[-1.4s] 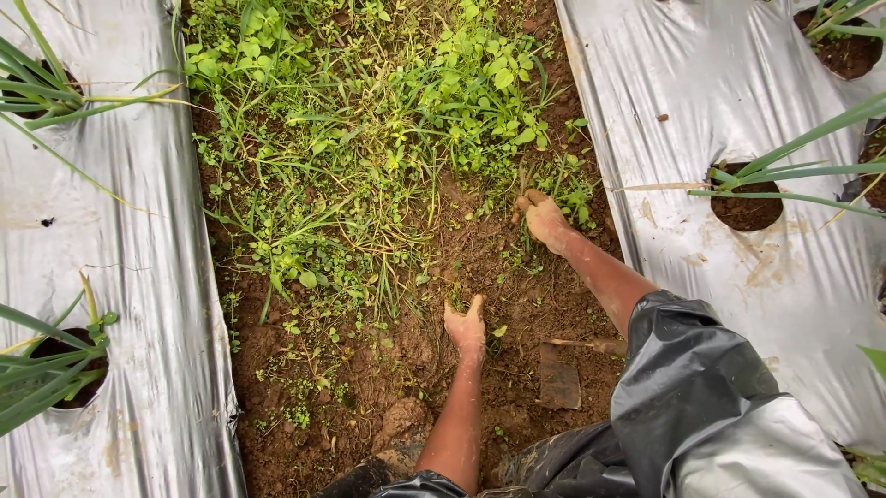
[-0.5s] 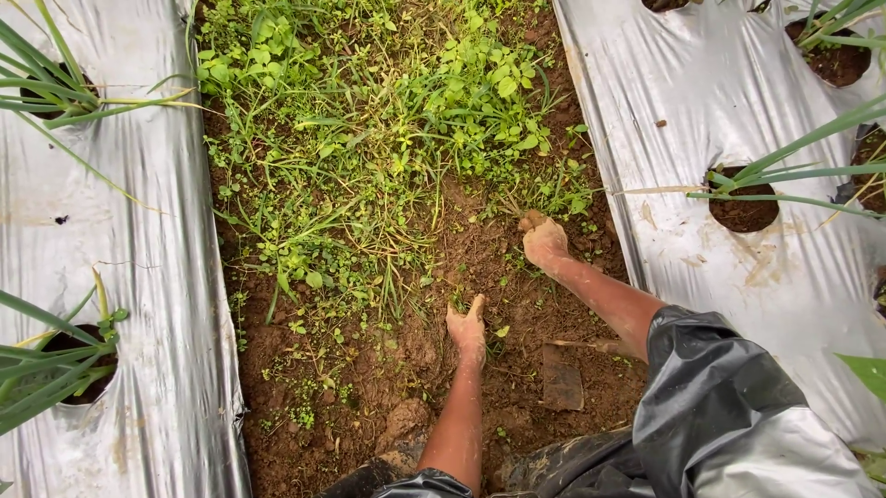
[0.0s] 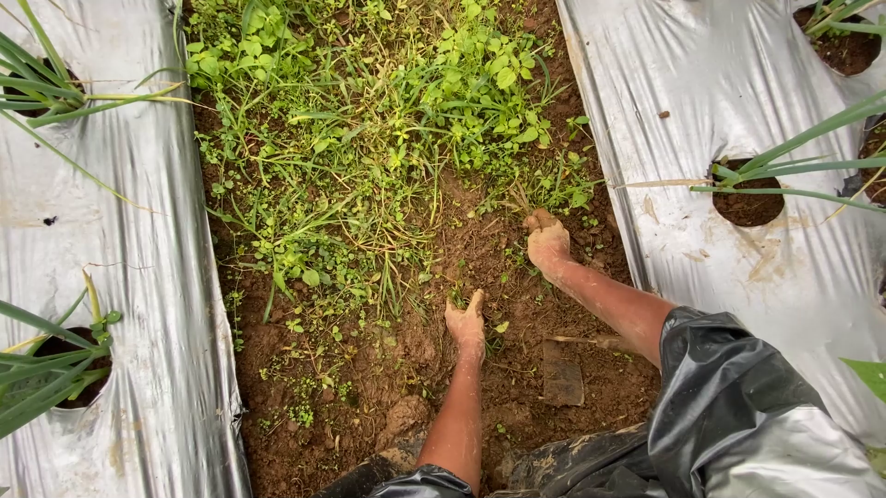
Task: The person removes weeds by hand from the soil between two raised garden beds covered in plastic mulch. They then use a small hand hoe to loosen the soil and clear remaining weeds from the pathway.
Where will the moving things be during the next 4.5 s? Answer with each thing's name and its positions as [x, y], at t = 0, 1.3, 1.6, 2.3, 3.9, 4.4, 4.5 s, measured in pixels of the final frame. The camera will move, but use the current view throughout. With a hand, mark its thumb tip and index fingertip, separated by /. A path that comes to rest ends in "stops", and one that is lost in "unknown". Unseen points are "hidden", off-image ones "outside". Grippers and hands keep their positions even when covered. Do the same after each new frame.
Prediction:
bunch of green weeds: [458, 297] [475, 319] [490, 329] [493, 328] stops
left hand: [480, 297]/[460, 296] [475, 293]/[479, 309] [475, 298]/[480, 320] [483, 301]/[474, 324] [454, 316]/[477, 301] [484, 290]/[471, 310] [473, 295]/[462, 315]
right hand: [532, 219]/[528, 225] [495, 308]/[491, 309] [510, 320]/[501, 299] [531, 257]/[531, 258] [557, 275]/[558, 275] [488, 312]/[496, 303] [496, 274]/[524, 261]

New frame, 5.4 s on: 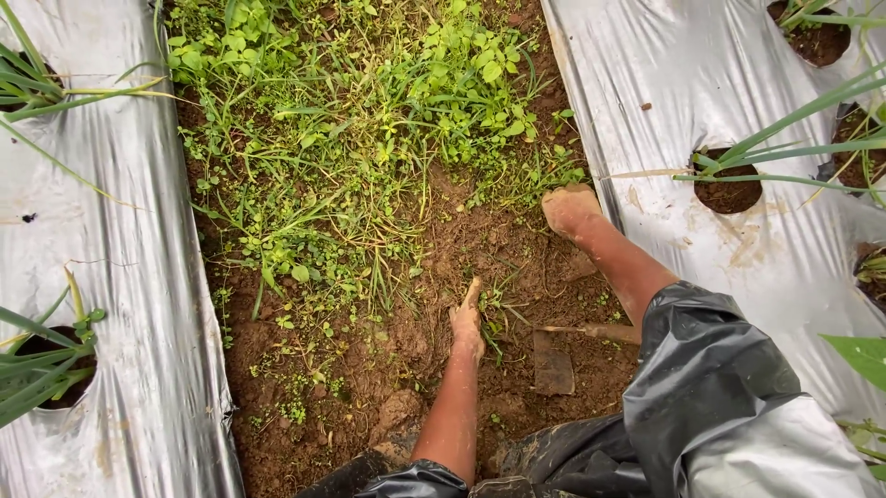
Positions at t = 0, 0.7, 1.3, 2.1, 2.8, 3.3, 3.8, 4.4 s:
left hand: [474, 279]/[460, 306] [461, 292]/[462, 305] [483, 288]/[465, 301] [480, 287]/[459, 306] [466, 291]/[473, 294] [486, 280]/[458, 307] stops
right hand: [550, 211]/[554, 207] [487, 308]/[494, 310] [540, 213]/[552, 199] [532, 231]/[543, 229] [480, 289]/[487, 277] [566, 196]/[548, 190] [558, 192]/[553, 189] [537, 166]/[568, 144]

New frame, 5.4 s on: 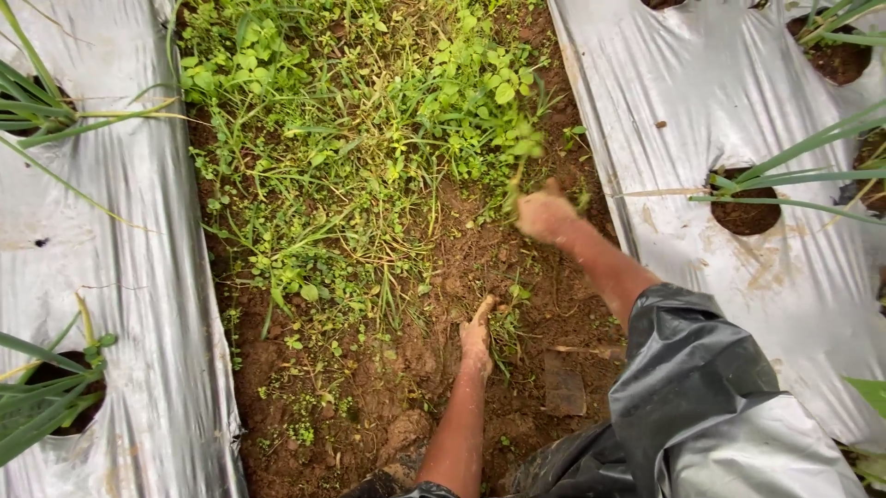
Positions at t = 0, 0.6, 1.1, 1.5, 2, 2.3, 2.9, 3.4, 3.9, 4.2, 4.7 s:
left hand: [494, 291]/[464, 319] [491, 305]/[486, 314] [455, 321]/[487, 315] [478, 305]/[464, 321] [480, 305]/[464, 323] [480, 305]/[466, 322] [481, 305]/[469, 321] [482, 306]/[468, 320] [484, 303]/[470, 322] [482, 308]/[466, 327] [483, 309]/[476, 320]
right hand: [514, 225]/[524, 221] [499, 300]/[494, 298] [506, 291]/[502, 294] [531, 228]/[531, 219] [520, 218]/[523, 197] [533, 203]/[538, 205] [540, 212]/[544, 218] [539, 181]/[541, 186] [518, 201]/[529, 195] [548, 200]/[551, 195] [523, 187]/[561, 163]

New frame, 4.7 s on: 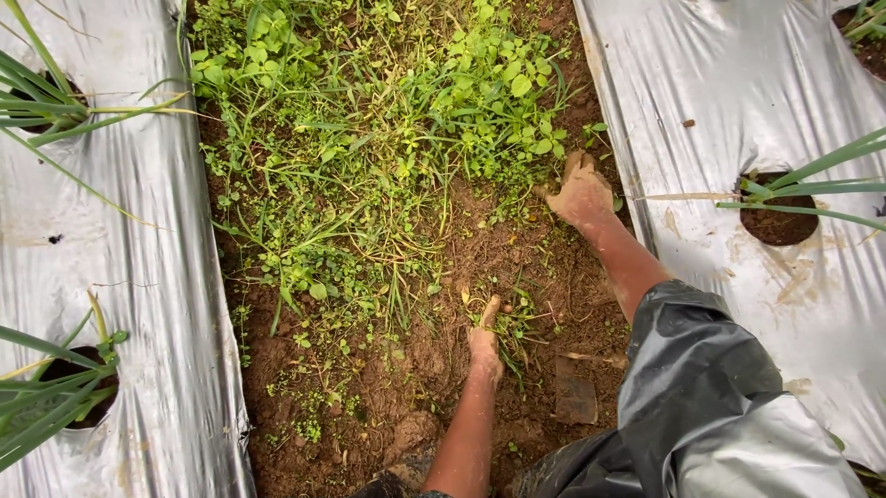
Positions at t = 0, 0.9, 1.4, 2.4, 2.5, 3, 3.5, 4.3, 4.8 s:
left hand: [491, 308]/[484, 318] [495, 307]/[477, 329] [494, 307]/[486, 320] [488, 302]/[495, 319] [486, 311]/[496, 321] [514, 311]/[499, 328] stops
right hand: [536, 185]/[577, 160] [562, 174]/[576, 170] [573, 134]/[565, 150] [512, 327]/[502, 314] [512, 337]/[521, 326] [584, 179]/[590, 151] [582, 165]/[577, 169] [599, 207]/[592, 185] [592, 198]/[588, 197]

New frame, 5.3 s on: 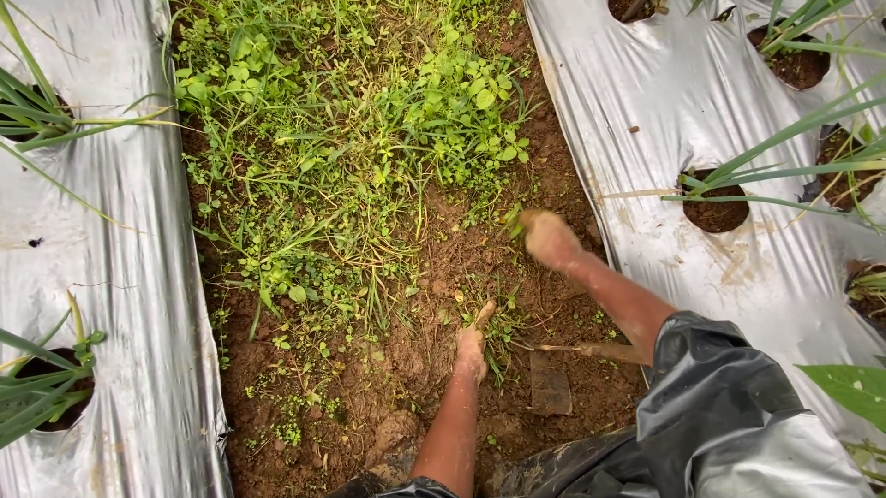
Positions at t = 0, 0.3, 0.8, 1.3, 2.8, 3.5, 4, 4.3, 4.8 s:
right hand: [522, 234]/[519, 235] [532, 229]/[530, 234] [571, 199]/[569, 197] [549, 224]/[543, 225] [523, 236]/[528, 242] [482, 327]/[497, 336] [517, 262]/[511, 259] [521, 229]/[518, 232] [546, 186]/[550, 187]

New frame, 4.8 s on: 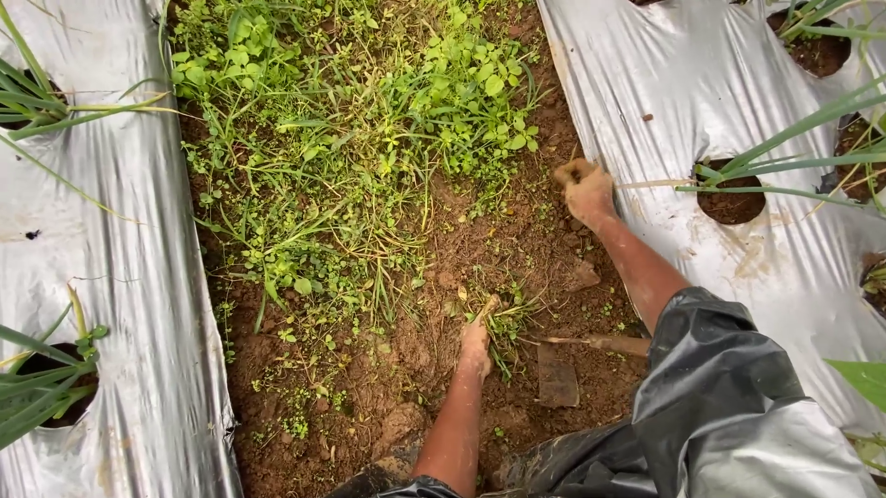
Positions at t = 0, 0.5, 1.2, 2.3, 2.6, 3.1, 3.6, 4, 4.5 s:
left hand: [494, 309]/[492, 325] [488, 310]/[490, 323] [494, 307]/[484, 324] [492, 310]/[493, 321] [493, 312]/[491, 326] [492, 309]/[485, 326] [477, 308]/[477, 322] [504, 291]/[476, 315] [482, 299]/[457, 320]
right hand: [555, 177]/[559, 178] [550, 221]/[554, 225] [553, 209]/[554, 206] [560, 184]/[560, 187] [541, 222]/[550, 225] [566, 192]/[571, 201] [500, 311]/[479, 296] [509, 222]/[505, 208] [505, 210]/[496, 213]

